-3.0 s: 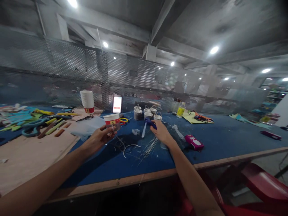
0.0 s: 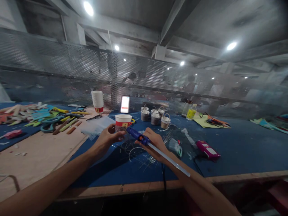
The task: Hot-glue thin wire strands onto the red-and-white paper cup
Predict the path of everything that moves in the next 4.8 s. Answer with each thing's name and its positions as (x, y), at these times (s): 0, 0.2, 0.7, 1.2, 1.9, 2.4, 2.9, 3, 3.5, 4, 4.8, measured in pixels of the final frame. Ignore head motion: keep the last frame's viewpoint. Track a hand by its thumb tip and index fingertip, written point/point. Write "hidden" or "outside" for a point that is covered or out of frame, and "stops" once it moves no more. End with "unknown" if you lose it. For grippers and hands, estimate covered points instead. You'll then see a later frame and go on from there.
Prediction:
blue hot glue gun: (139, 136) (139, 136) (140, 136) (141, 136) (141, 135) (142, 134) (143, 134) (143, 134) (144, 133) (148, 129) (156, 137)
left hand: (126, 133)/(123, 126) (126, 133)/(123, 127) (126, 132)/(123, 126) (125, 131)/(123, 126) (123, 130)/(124, 126) (123, 130)/(125, 126) (122, 130)/(125, 127) (122, 130)/(125, 127) (121, 130)/(125, 127) (122, 129)/(125, 126) (123, 130)/(123, 127)
right hand: (136, 141)/(142, 141) (136, 141)/(142, 142) (137, 140)/(143, 142) (138, 140)/(143, 141) (138, 139)/(145, 142) (139, 139)/(145, 142) (139, 139)/(146, 142) (139, 139)/(146, 142) (140, 139)/(147, 142) (145, 134)/(147, 129) (159, 140)/(159, 134)

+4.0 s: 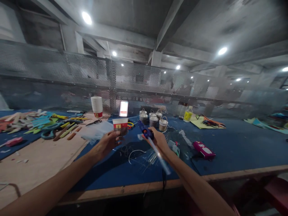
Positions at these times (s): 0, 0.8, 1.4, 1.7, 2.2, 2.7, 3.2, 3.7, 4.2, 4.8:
red-and-white paper cup: (120, 126) (120, 127) (121, 126) (120, 125) (122, 126) (123, 126) (124, 127) (125, 129) (125, 129) (128, 128)
blue hot glue gun: (146, 131) (154, 139) (160, 144) stops
thin dark wire strand: (125, 149) (125, 149) (124, 145) (128, 137) (132, 133) stops
left hand: (122, 132)/(125, 129) (123, 134)/(123, 130) (124, 133)/(122, 129) (123, 132)/(121, 129) (123, 133)/(124, 128) (124, 134)/(125, 128) (124, 135)/(127, 130) (123, 135)/(130, 132) (123, 134)/(130, 132) (126, 136)/(127, 133)
right hand: (144, 136)/(146, 131) (157, 142)/(157, 137) (126, 140)/(125, 137) (128, 134)/(128, 137) (133, 130)/(132, 134) (134, 130)/(134, 135) stops

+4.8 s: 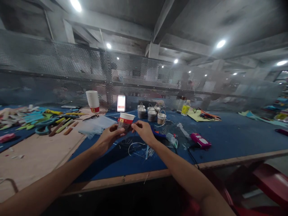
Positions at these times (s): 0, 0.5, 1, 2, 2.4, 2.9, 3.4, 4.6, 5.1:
red-and-white paper cup: (126, 121) (126, 122) hidden hidden (118, 119) (120, 121) (120, 119) (122, 115) (122, 114)
blue hot glue gun: (159, 135) (159, 135) (159, 135) (159, 135) (159, 135) (155, 132) (161, 124) (135, 120) (134, 121)
thin dark wire strand: (131, 127) (130, 128) (130, 128) (122, 135) (124, 140) stops
right hand: (131, 125)/(132, 129) (130, 126)/(131, 130) (130, 126)/(132, 130) (122, 137)/(122, 139) (146, 129)/(145, 125) (157, 137)/(157, 131) (159, 127)/(157, 124) (133, 128)/(139, 130) (133, 129)/(140, 131)

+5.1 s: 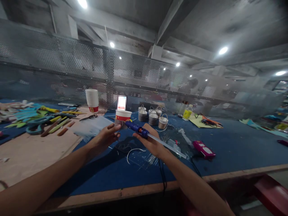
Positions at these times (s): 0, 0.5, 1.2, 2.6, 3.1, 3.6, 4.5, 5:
left hand: (124, 126)/(124, 125) (123, 126)/(123, 125) (122, 127)/(123, 125) (120, 126)/(120, 127) (118, 125)/(118, 127) (117, 125)/(119, 126) (116, 124)/(117, 126) (115, 123)/(118, 125)

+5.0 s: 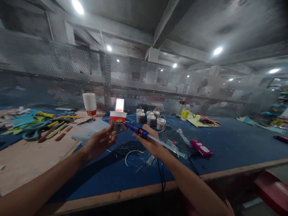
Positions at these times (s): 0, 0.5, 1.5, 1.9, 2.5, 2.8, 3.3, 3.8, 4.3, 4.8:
blue hot glue gun: (137, 130) (138, 130) (138, 129) (144, 129) (150, 139) (151, 140) (157, 145) stops
thin dark wire strand: (121, 147) (121, 147) (120, 148) (120, 149) (121, 149) (121, 149) (121, 148) (124, 134) (129, 130) (131, 129)
left hand: (112, 126)/(116, 128) (112, 126)/(118, 126) (110, 125)/(118, 125) (106, 122)/(113, 124) (114, 128)/(117, 128) (117, 132)/(118, 128) (118, 130)/(120, 126) (116, 128)/(119, 125) (116, 129)/(120, 125) (117, 130)/(121, 126)
right hand: (134, 135)/(141, 137) (134, 135)/(141, 136) (134, 134)/(140, 135) (141, 132)/(144, 132) (155, 142)/(154, 135) (156, 143)/(154, 136) (130, 135)/(131, 128) (126, 130)/(124, 135) (131, 125)/(130, 131) (132, 125)/(132, 130)

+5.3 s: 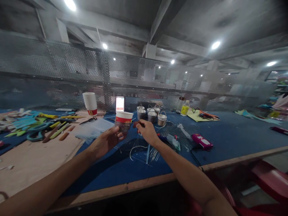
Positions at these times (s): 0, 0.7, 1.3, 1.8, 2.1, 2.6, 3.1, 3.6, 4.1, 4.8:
thin dark wire strand: (134, 126) (134, 125) (135, 126) (132, 128) (132, 128) (133, 128) (133, 127) (131, 129) (131, 130) (122, 134)
left hand: (121, 128)/(126, 121) (120, 127)/(127, 125) (123, 128)/(126, 125) (127, 130)/(126, 126) (125, 129)/(127, 125) (125, 129)/(127, 127) (124, 128)/(127, 126) (126, 129)/(128, 127) (125, 129)/(128, 129) (123, 127)/(121, 124)
right hand: (135, 124)/(135, 128) (134, 123)/(133, 128) (135, 123)/(136, 129) (132, 125)/(133, 131) (133, 125)/(132, 130) (134, 125)/(133, 131) (134, 124)/(133, 129) (131, 127)/(130, 132) (132, 127)/(131, 133) (121, 140)/(121, 141)

